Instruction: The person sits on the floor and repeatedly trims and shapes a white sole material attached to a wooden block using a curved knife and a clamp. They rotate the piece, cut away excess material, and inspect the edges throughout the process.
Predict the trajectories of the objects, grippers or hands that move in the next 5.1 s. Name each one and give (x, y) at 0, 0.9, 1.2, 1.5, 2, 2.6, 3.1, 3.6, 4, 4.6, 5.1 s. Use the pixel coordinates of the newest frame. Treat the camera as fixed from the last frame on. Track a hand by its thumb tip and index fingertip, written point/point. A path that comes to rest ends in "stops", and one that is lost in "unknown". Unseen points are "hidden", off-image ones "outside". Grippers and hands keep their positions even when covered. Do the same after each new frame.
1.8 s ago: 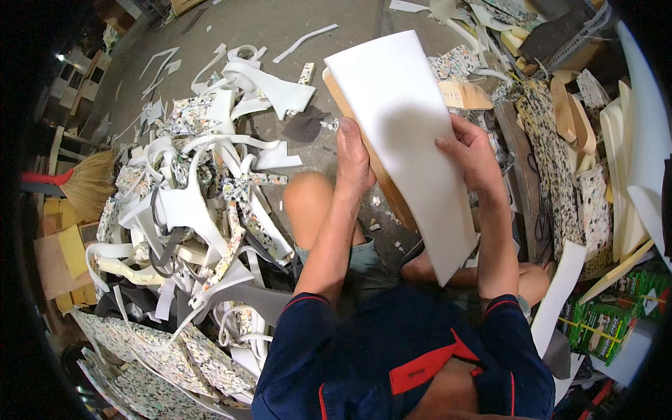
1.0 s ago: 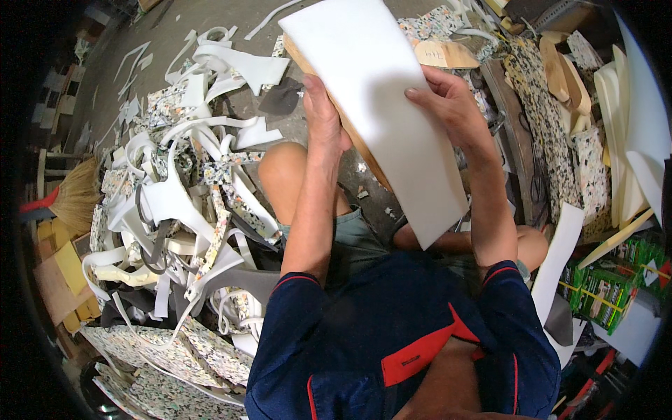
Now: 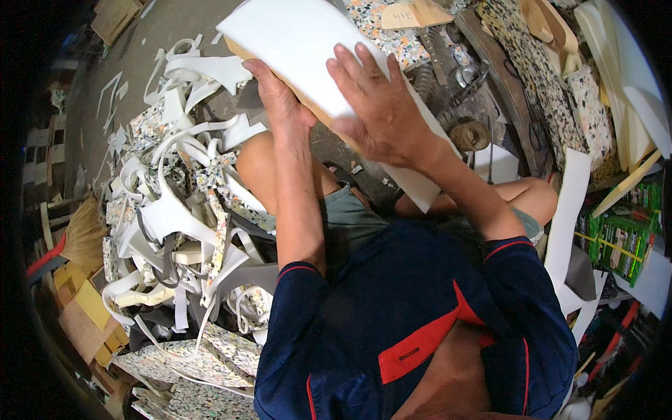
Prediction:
curved wooden block: (299, 97) (315, 58) (318, 61) (341, 60) (337, 50) (327, 62) (290, 94) (316, 92) (359, 60) (328, 104) (326, 87)
white foam sheet: (320, 73) (353, 12) (356, 29) outside outside (367, 72) (312, 64) (365, 76) (378, 5) (318, 42) (308, 19)
left hand: (242, 65)/(274, 42) (306, 71)/(320, 42) (326, 86)/(315, 53) (367, 86)/(294, 47) (361, 80)/(296, 41) (333, 54)/(307, 43) (228, 75)/(245, 54) (260, 77)/(291, 61) (326, 99)/(320, 105) (319, 83)/(292, 60) (315, 63)/(283, 45)
right hand: (327, 130)/(336, 67) (329, 137)/(342, 12) (345, 161)/(356, 33) (384, 120)/(397, 17) (396, 81)/(385, 13) (333, 17)/outside (397, 139)/(407, 101) (378, 143)/(396, 106) (370, 74)/(403, 72) (479, 116)/(483, 107) (478, 196)/(480, 193)

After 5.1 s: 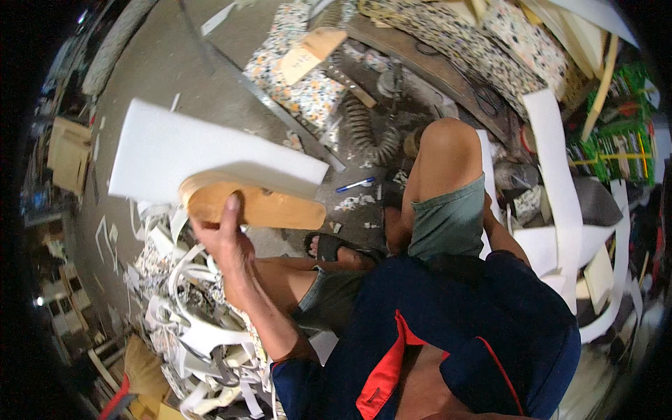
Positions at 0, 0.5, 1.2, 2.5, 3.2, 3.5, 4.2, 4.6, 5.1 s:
curved wooden block: (254, 206) (246, 200) (220, 174) (217, 229) (212, 290) (220, 296) (224, 307) (230, 301) (235, 296)
white foam sheet: (205, 155) (185, 146) (163, 100) (149, 175) (138, 282) (146, 314) (175, 316) (188, 289) (194, 281)
long knife with wooden handle: hidden (499, 194) (386, 163) (315, 216) (308, 267) (312, 279) (269, 292) (275, 273) (284, 254)
left hand: (231, 197)/(203, 186) (254, 188)/(217, 178) (256, 179)/(208, 184) (253, 229)/(193, 232) (237, 282)/(181, 293) (234, 302)/(185, 313) (232, 339)/(197, 332) (231, 345)/(205, 332) (232, 349)/(213, 330)
right hand: (468, 186)/(470, 182) (500, 205)/(504, 201) (520, 201)/(532, 176) (467, 220)/(458, 195) (426, 274)/(406, 235) (412, 281)/(390, 245) (338, 280)/(303, 257) (339, 264)/(309, 242) (346, 252)/(321, 228)

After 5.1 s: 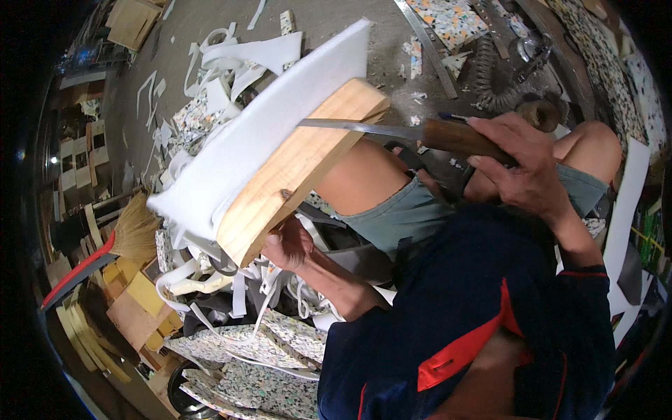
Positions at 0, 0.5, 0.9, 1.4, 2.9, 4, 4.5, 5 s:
curved wooden block: (297, 170) (300, 165) (307, 160) (326, 158) (325, 120) (313, 131) (309, 132) (343, 103)
white foam sheet: (252, 136) (266, 124) (264, 123) (273, 124) (260, 120) (240, 145) (232, 147) (254, 84)
long knife with wooden handle: (410, 132) (436, 126) (453, 144) (456, 146) (446, 143) (430, 167) (436, 173) (433, 165)
left hand: (265, 236)/(247, 205) (271, 238)/(250, 210) (287, 236)/(266, 203) (333, 198)/(227, 215) (337, 154)/(299, 138) (322, 167)/(284, 154) (321, 169)/(278, 157) (278, 156)/(264, 123)
right hand: (482, 162)/(477, 121) (500, 168)/(503, 131) (515, 193)/(525, 158) (516, 201)/(531, 165) (516, 195)/(530, 151) (508, 202)/(504, 170) (504, 198)/(495, 184) (392, 141)/(406, 95)

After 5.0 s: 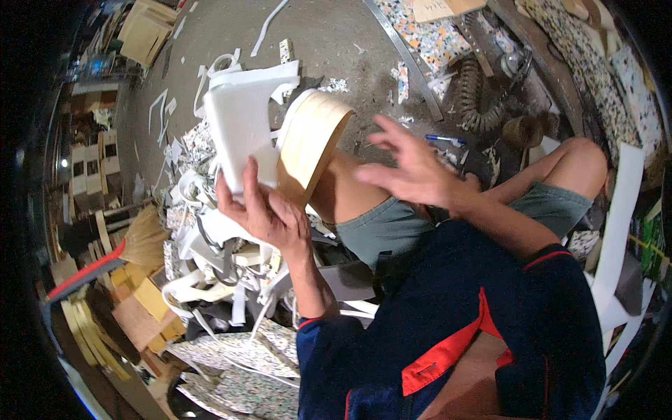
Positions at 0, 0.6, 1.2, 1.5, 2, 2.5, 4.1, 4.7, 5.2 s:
curved wooden block: (310, 142) (317, 141) (313, 127) (308, 110) (297, 93) (283, 72) (284, 60) (274, 69) (268, 71)
white foam sheet: (242, 126) (179, 295) (234, 229) stops
long knife with wooden handle: (404, 189) (407, 166) stops
metal spray gun with coiled hose: (513, 64) (513, 64) (513, 64) (513, 64) (513, 64) (513, 71) (137, 265) (98, 261) (139, 86)
left hand: (259, 186)/(247, 160) (178, 293)/(161, 307) (325, 168)/(285, 131) (273, 149)/(282, 110) (334, 104)/(323, 74) (289, 96)/(265, 76) (311, 68)/(309, 57) (299, 76)/(276, 63) (288, 80)/(260, 65)
right hand: (358, 170)/(376, 126) (368, 68)/(357, 82) (376, 46)/(375, 73) (391, 119)/(391, 33) (374, 92)/(340, 29) (499, 88)/(524, 80) (248, 172)/(272, 154) (282, 103)/(313, 119) (389, 1)/(423, 53)

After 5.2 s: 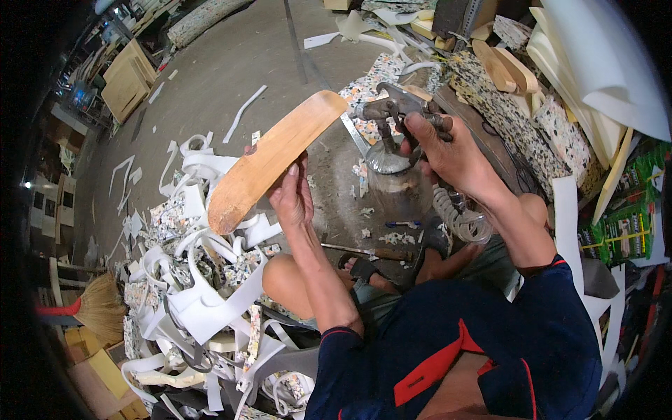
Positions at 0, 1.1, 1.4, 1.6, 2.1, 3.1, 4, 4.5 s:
curved wooden block: (275, 155) (239, 182) (206, 221) (200, 231) (188, 386) (222, 349) (232, 335) (256, 305)
white foam sheet: (212, 309) (212, 309) (212, 309) (212, 309) (210, 308) (288, 259) (368, 238) (324, 266)
metal spray gun with coiled hose: (394, 136) (467, 144) (450, 141) (446, 149) (453, 150) stops
left hand: (293, 166)/(266, 148) (240, 204)/(229, 189) (223, 217)/(214, 199) (207, 229)/(198, 215) (199, 414)/(181, 402) (232, 370)/(207, 352) (240, 356)/(208, 339) (249, 332)/(228, 299)
right hand: (404, 116)/(414, 151) (469, 142)/(472, 145) (460, 150)/(472, 149) (452, 164)/(467, 159) (253, 289)/(240, 269) (310, 160)/(288, 146) (378, 131)/(357, 113) (254, 191)/(228, 183)

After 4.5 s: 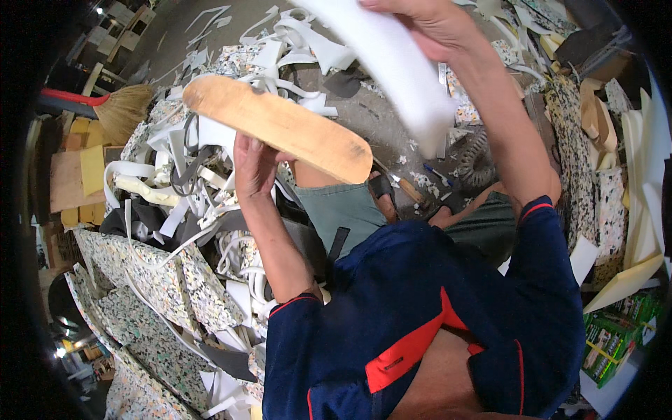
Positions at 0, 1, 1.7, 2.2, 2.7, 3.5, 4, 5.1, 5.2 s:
curved wooden block: (281, 126) (296, 115) (297, 117) (294, 117) (295, 120) (300, 123) (322, 136) (334, 135) (332, 138)
white foam sheet: (394, 58) (330, 97) (331, 100) (327, 101) (321, 100) (322, 99) (344, 110) (360, 121) (359, 124)
left hand: (259, 139)/(260, 110) (279, 113)/(292, 91) (280, 112)/(292, 91) (280, 111)/(290, 91) (280, 116)/(290, 93) (285, 114)/(298, 92) (316, 134)/(327, 107) (324, 135)/(338, 111) (325, 135)/(339, 111)
right hand: (370, 0)/outside (308, 42)/(300, 41) (308, 50)/(301, 47) (305, 53)/(300, 47) (305, 63)/(300, 50) (307, 71)/(306, 55) (311, 34)/(307, 39) (320, 14)/(302, 11) (321, 15)/(304, 10)

